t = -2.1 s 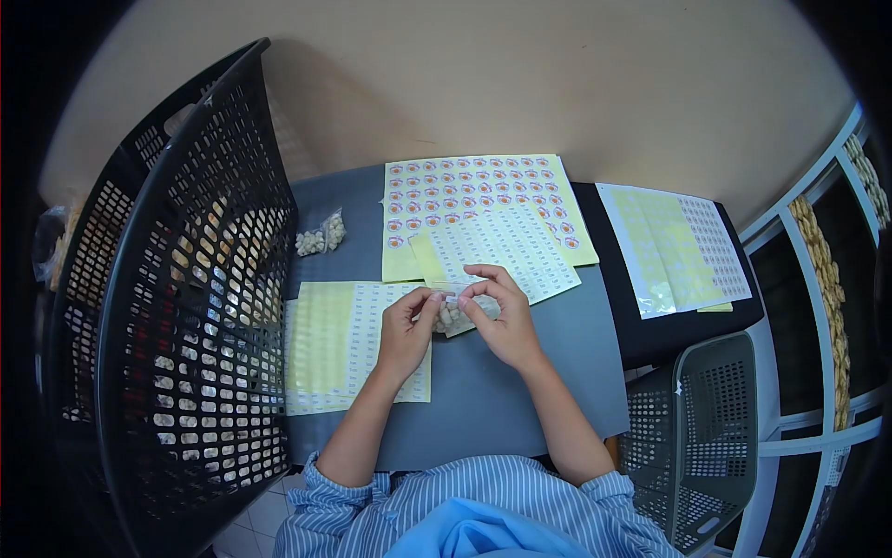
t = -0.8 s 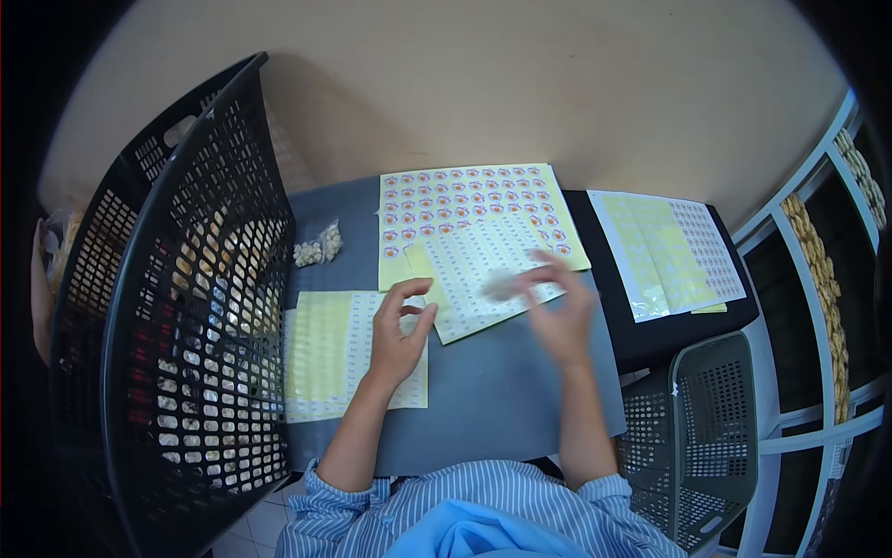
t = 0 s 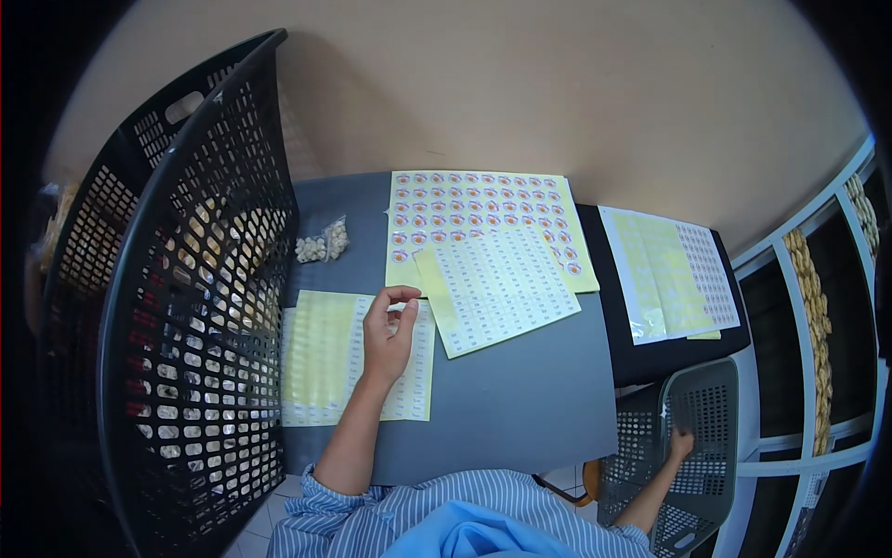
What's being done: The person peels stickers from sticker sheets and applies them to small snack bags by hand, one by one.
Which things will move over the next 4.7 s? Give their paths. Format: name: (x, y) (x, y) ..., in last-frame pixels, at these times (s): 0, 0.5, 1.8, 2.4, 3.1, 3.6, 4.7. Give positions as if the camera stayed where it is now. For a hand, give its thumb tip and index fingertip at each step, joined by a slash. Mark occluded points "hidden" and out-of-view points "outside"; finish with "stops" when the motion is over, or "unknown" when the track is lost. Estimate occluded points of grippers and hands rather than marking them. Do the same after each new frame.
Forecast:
small clear bag of white snacks: (311, 250) (311, 250) (443, 325) (416, 321) (413, 348) (413, 340) (399, 324)
left hand: (414, 302)/(416, 296) (308, 292)/(325, 301) (427, 310)/(428, 309) (408, 295)/(416, 304) (391, 289)/(421, 317) (406, 298)/(431, 301) (374, 297)/(383, 302)
right hand: (673, 429)/(682, 430) (346, 260)/(330, 234) (447, 315)/(447, 309) (433, 330)/(446, 284) (439, 324)/(457, 280) (451, 325)/(449, 306) (449, 317)/(452, 314)

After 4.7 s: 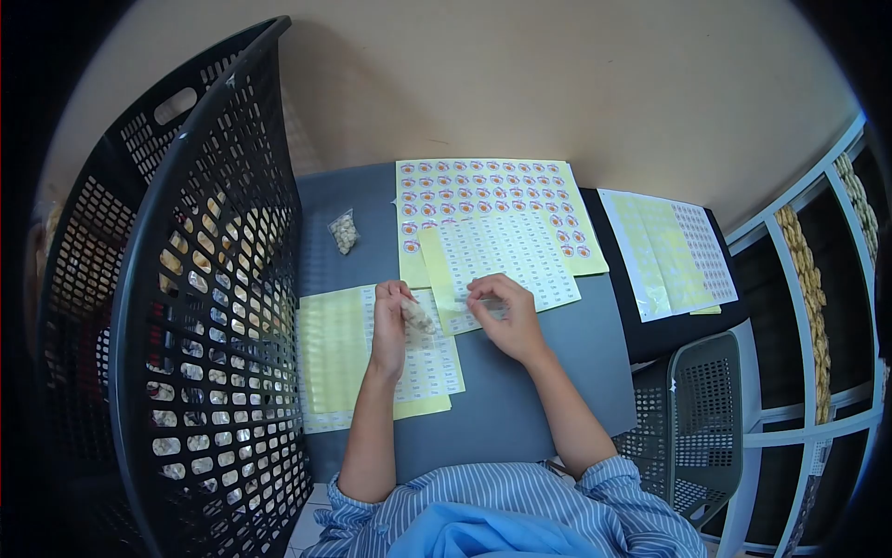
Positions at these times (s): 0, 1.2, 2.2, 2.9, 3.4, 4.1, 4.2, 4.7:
small clear bag of white snacks: (418, 315) (468, 313) (704, 382) hidden hidden hidden hidden hidden
small clear bag of white snacks: (344, 232) (344, 232) (344, 232) (344, 232) (369, 275) (449, 317) (447, 319) (388, 320)
left hand: (395, 290)/(404, 294) (457, 301)/(457, 297) (402, 280)/(406, 267) (320, 282)/(322, 276) (333, 278)/(333, 270) (440, 304)/(421, 266) (436, 304)/(416, 264) (382, 281)/(391, 276)
right hand: (472, 304)/(474, 302) (471, 306)/(477, 302) (707, 378)/(712, 377) (376, 267)/(367, 239) (364, 295)/(371, 249) (458, 302)/(455, 296) (458, 304)/(456, 301) (484, 339)/(470, 286)

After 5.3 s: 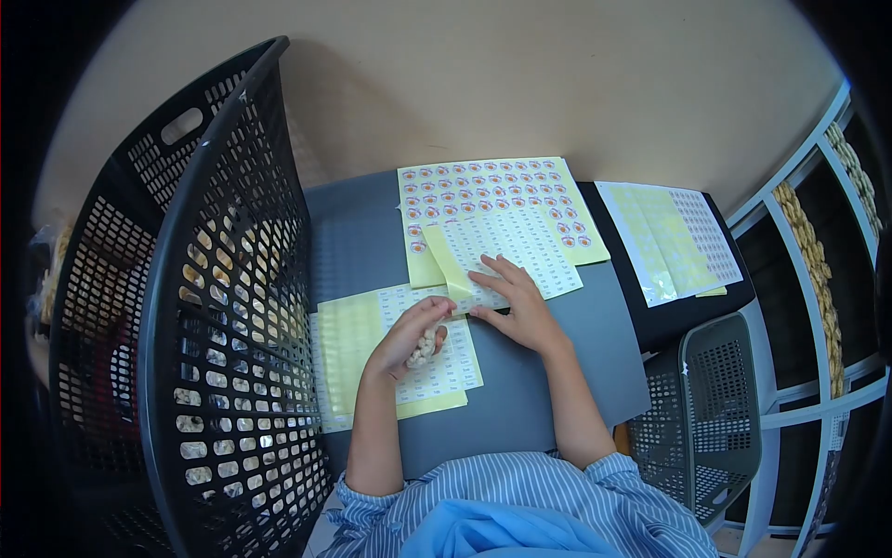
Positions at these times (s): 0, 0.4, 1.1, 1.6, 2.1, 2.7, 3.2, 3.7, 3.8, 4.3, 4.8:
small clear bag of white snacks: (422, 347) (424, 346) (429, 346) (429, 345) (425, 323) (445, 306) (451, 311) (454, 313) (455, 313) (458, 310) (723, 357)
small white sticker: hidden hidden (458, 306) (456, 306) (455, 263) (468, 269) (454, 296) (454, 299) (455, 299) (458, 301) hidden
left hand: (442, 301)/(455, 307) (442, 300)/(451, 310) (449, 301)/(453, 313) (450, 302)/(452, 317) (413, 303)/(413, 283) (438, 288)/(447, 287) (442, 294)/(457, 294) (449, 296)/(462, 294) (453, 298)/(463, 293) (458, 304)/(445, 265) (436, 300)/(428, 281)
right hand: (476, 312)/(474, 276) (470, 304)/(467, 289) (467, 307)/(467, 295) (466, 309)/(465, 297) (452, 309)/(460, 270) (471, 290)/(478, 266) (463, 305)/(467, 302) (461, 306)/(469, 302) (462, 306)/(470, 302) (468, 303)/(476, 276) (729, 356)/(734, 352)

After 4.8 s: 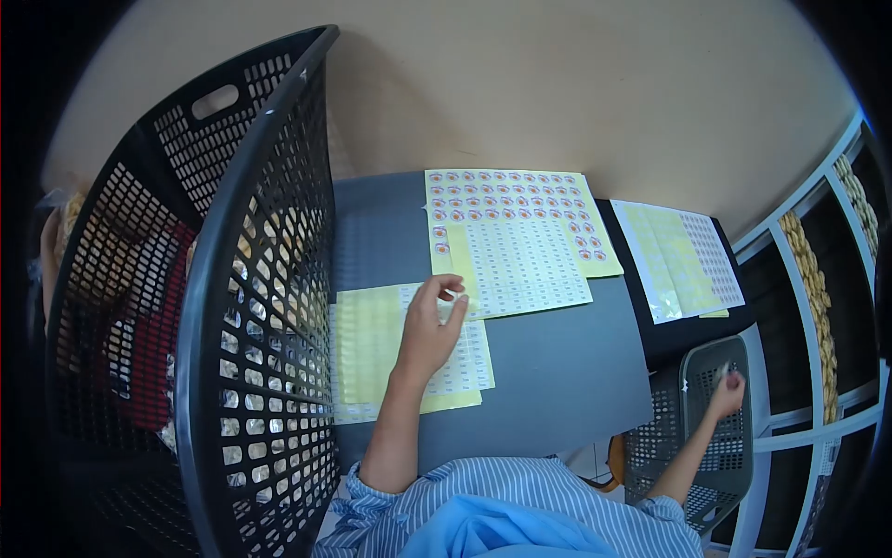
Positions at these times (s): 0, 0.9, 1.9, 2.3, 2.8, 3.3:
bunch of white snack bags: hidden (291, 386) (291, 386) (291, 386) (291, 413) (295, 410)
left hand: (464, 300)/(457, 282) (413, 459)/(413, 449) unknown
right hand: (728, 375)/(734, 371) (744, 273)/(746, 265) (185, 385)/(176, 347) (257, 439)/(218, 383) (273, 458)/(238, 412) (276, 422)/(239, 412)

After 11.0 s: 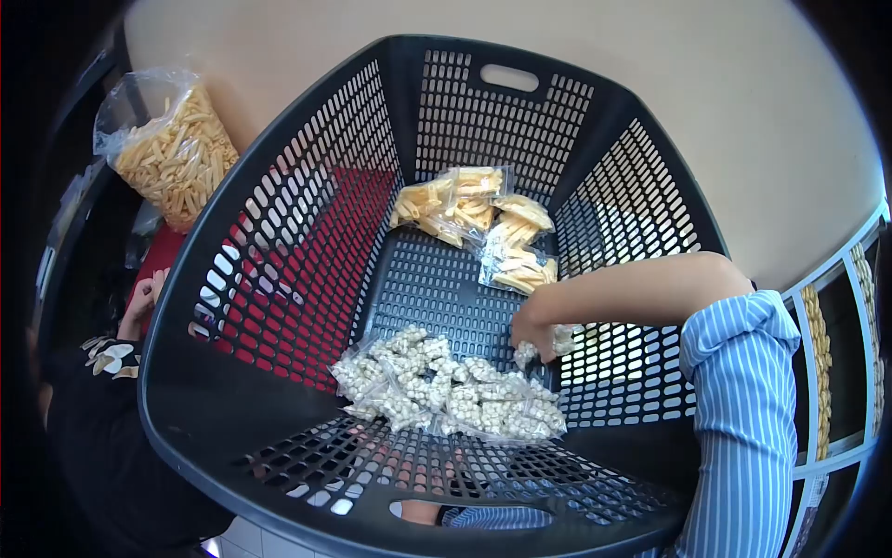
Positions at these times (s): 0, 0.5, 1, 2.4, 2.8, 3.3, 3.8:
handful of white snack bags: (546, 345) (516, 272) (733, 207) (609, 249) stops
right hand: (548, 355)/(523, 343) (536, 284)/(521, 268) (730, 222)/(713, 194) (662, 295)/(649, 290) (674, 298)/(657, 300) (668, 306)/(667, 304) (671, 309)/(671, 308)

